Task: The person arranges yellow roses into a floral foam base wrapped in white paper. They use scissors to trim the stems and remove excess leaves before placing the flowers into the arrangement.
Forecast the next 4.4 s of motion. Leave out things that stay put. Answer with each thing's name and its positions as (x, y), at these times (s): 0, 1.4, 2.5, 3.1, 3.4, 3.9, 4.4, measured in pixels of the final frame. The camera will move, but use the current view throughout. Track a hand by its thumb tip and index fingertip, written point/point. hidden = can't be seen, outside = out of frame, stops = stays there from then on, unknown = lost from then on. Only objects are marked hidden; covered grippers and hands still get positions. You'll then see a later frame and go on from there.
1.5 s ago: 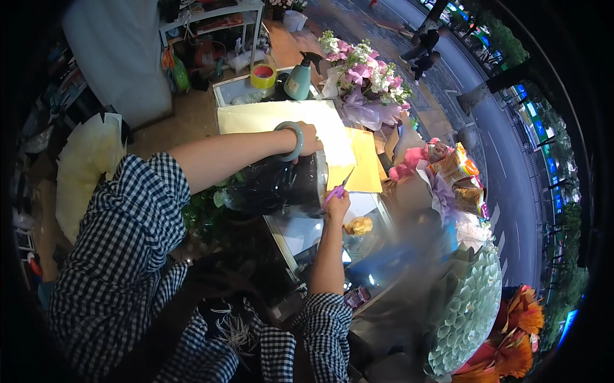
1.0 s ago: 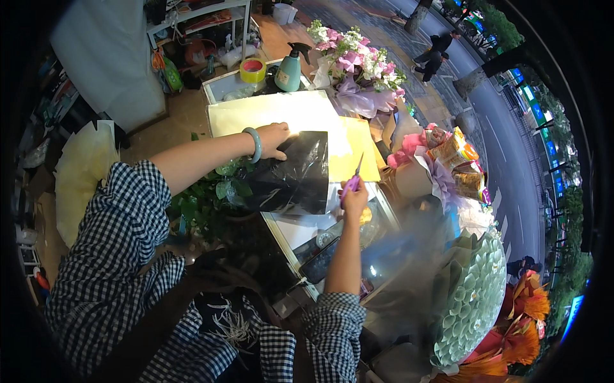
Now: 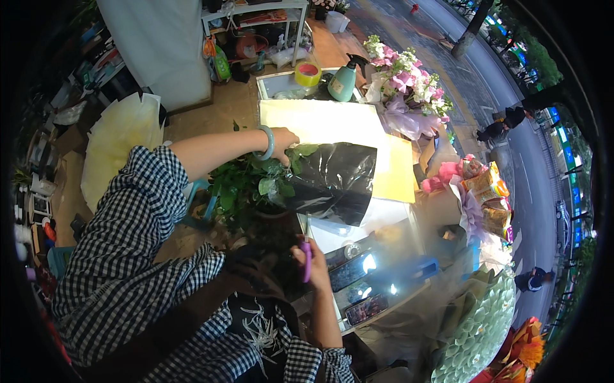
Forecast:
purple-handled scissors: (306, 251) (293, 199) (306, 196) (349, 250) (307, 274) (323, 273) (322, 270)
black wrapping paper: (334, 182) (334, 182) (334, 182) (334, 182) (340, 193) (338, 183) (348, 146)
bunch of yellow roses: (269, 179) (269, 179) (269, 179) (269, 179) (268, 192) (265, 189) (253, 146)
clear plastic film: (302, 179) (322, 186) (347, 181) (284, 243) (284, 243) (284, 243) hidden
left hand: (284, 166)/(293, 143) (293, 159)/(294, 157) (342, 150)/(341, 148) (312, 121)/(319, 112) (335, 186)/(349, 158) (312, 191)/(322, 136) (317, 165)/(333, 117)
right hand: (293, 250)/(297, 236) (311, 194)/(291, 184) (329, 190)/(303, 177) (363, 246)/(346, 237) (323, 272)/(302, 258) (331, 274)/(320, 255) (327, 269)/(320, 255)

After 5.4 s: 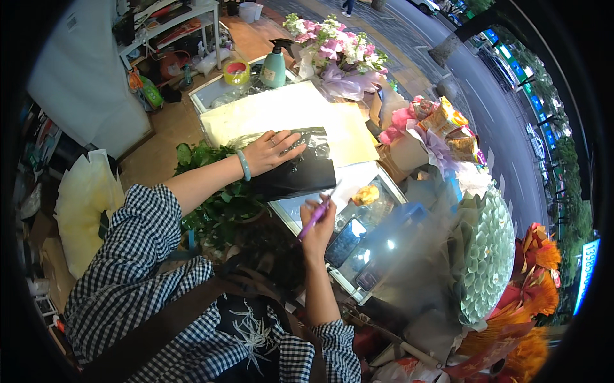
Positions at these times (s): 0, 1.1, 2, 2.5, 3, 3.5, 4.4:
purple-handled scissors: (319, 213) (280, 149) (277, 148) (269, 159) (306, 234) (294, 246) (317, 230)
black wrapping paper: (299, 165) (310, 171) (301, 172) (294, 167) (298, 193) (295, 184) (289, 228)
bunch of yellow roses: (230, 187) (257, 168) stops
left hand: (283, 152)/(302, 144) (259, 151)/(274, 126) (254, 146)/(255, 144) (261, 138)/(259, 138) (263, 125)/(258, 128) (261, 147)/(258, 125) (257, 95)/(258, 69)
right hand: (303, 206)/(321, 195) (276, 167)/(289, 144) (274, 162)/(284, 141) (273, 169)/(280, 155) (310, 234)/(309, 211) (298, 246)/(297, 235) (308, 234)/(326, 224)

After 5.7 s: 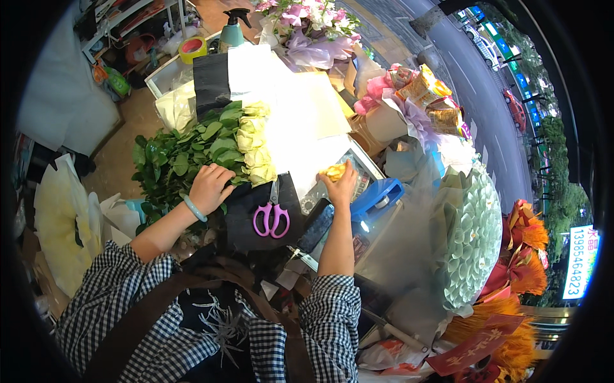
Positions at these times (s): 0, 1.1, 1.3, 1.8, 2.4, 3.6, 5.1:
purple-handled scissors: (272, 211) (272, 211) (272, 211) (272, 211) (272, 211) (272, 211) (258, 233)
partly eaten apple: (334, 172) (317, 366) (313, 362) (340, 357) (346, 180) (353, 189) (346, 196)
left hand: (231, 188)/(232, 176) (227, 184)/(227, 174) (227, 184)/(228, 174) (226, 184)/(226, 174) (229, 185)/(226, 173) (236, 183)/(235, 171) (221, 195)/(219, 183)
right hand: (323, 177)/(350, 161) (363, 379)/(269, 363) (359, 376)/(258, 362) (377, 368)/(295, 359) (325, 182)/(359, 173) (314, 201)/(329, 195) (228, 222)/(257, 217)

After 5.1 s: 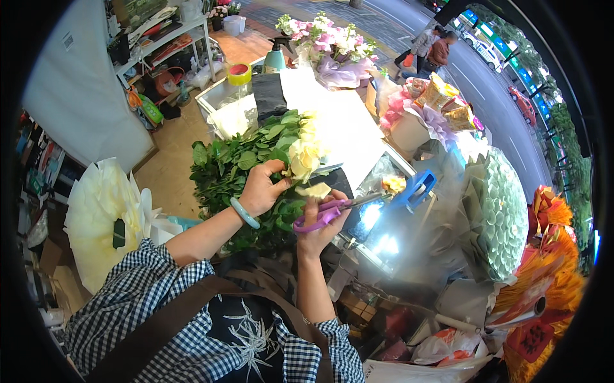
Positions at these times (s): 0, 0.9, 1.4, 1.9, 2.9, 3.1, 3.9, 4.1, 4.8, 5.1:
purple-handled scissors: (331, 210) (322, 199) (328, 196) (326, 195) (330, 199) (317, 201) (278, 186) (278, 197) (279, 202) (281, 204)
single yellow rose: (302, 159) (305, 171) (308, 173) (303, 171) (297, 161) (297, 166) (271, 160) (269, 155) (276, 152) (282, 149)
left hand: (292, 183)/(290, 173) (294, 190)/(289, 180) (297, 193)/(301, 185) (295, 189)/(294, 182) (288, 182)/(285, 175) (289, 185)/(288, 175) (273, 178)/(274, 169) (270, 176)/(272, 165) (276, 196)/(275, 192) (269, 194)/(271, 189)
right hand: (308, 196)/(332, 192) (297, 189)/(320, 183) (314, 188)/(330, 176) (305, 186)/(328, 179) (315, 189)/(333, 182) (300, 197)/(317, 181) (267, 191)/(284, 176) (270, 199)/(282, 186) (275, 204)/(282, 200) (267, 208)/(283, 194)

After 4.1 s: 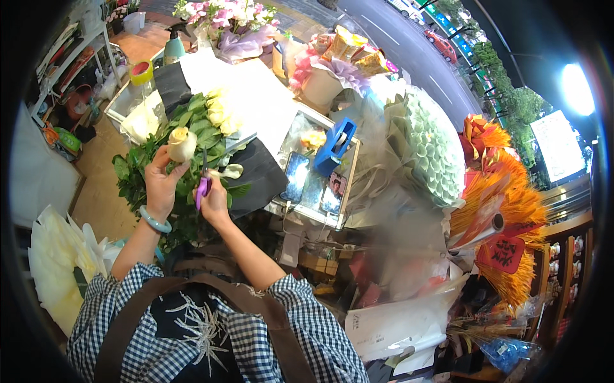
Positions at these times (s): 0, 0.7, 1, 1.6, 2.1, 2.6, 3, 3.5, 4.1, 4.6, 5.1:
purple-handled scissors: (202, 184) (206, 188) (208, 189) (213, 186) (221, 184) (216, 183) (217, 183) (209, 191) (206, 190) (208, 195) (219, 193)
single yellow rose: (181, 145) (189, 140) (194, 135) (196, 151) (191, 148) (205, 155) (209, 165) (192, 152) (192, 156) (185, 144) (188, 143)
left hand: (188, 165)/(187, 154) (201, 184)/(199, 179) (194, 184)/(194, 178) (195, 185)/(196, 181) (191, 182)/(192, 177) (196, 195)/(200, 187) (201, 196)/(199, 191) (195, 191)/(193, 184) (192, 193)/(193, 186) (192, 187)/(193, 182) (196, 193)/(196, 187)
right hand: (196, 188)/(204, 172) (203, 191)/(208, 186) (196, 198)/(207, 179) (202, 190)/(211, 175) (208, 189)/(217, 176) (207, 189)/(213, 170) (215, 190)/(223, 174) (199, 200)/(207, 181) (197, 195)/(204, 179) (199, 207)/(205, 184) (207, 204)/(211, 184)

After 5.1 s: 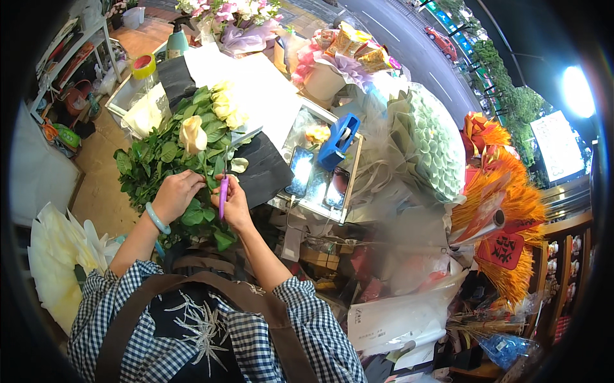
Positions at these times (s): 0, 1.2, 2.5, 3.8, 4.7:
purple-handled scissors: (224, 187) (206, 186) (215, 220) (248, 228) (236, 199)
single yellow rose: (193, 136) (150, 164) (116, 169) (135, 174) (228, 214)
left hand: (201, 187)/(201, 181) (199, 187)/(200, 185) (171, 183)/(172, 182) (196, 198)/(197, 199) (225, 224)/(227, 214)
right hand: (211, 198)/(215, 177) (203, 195)/(211, 173) (211, 212)/(201, 218) (242, 236)/(231, 230) (227, 220)/(217, 192)

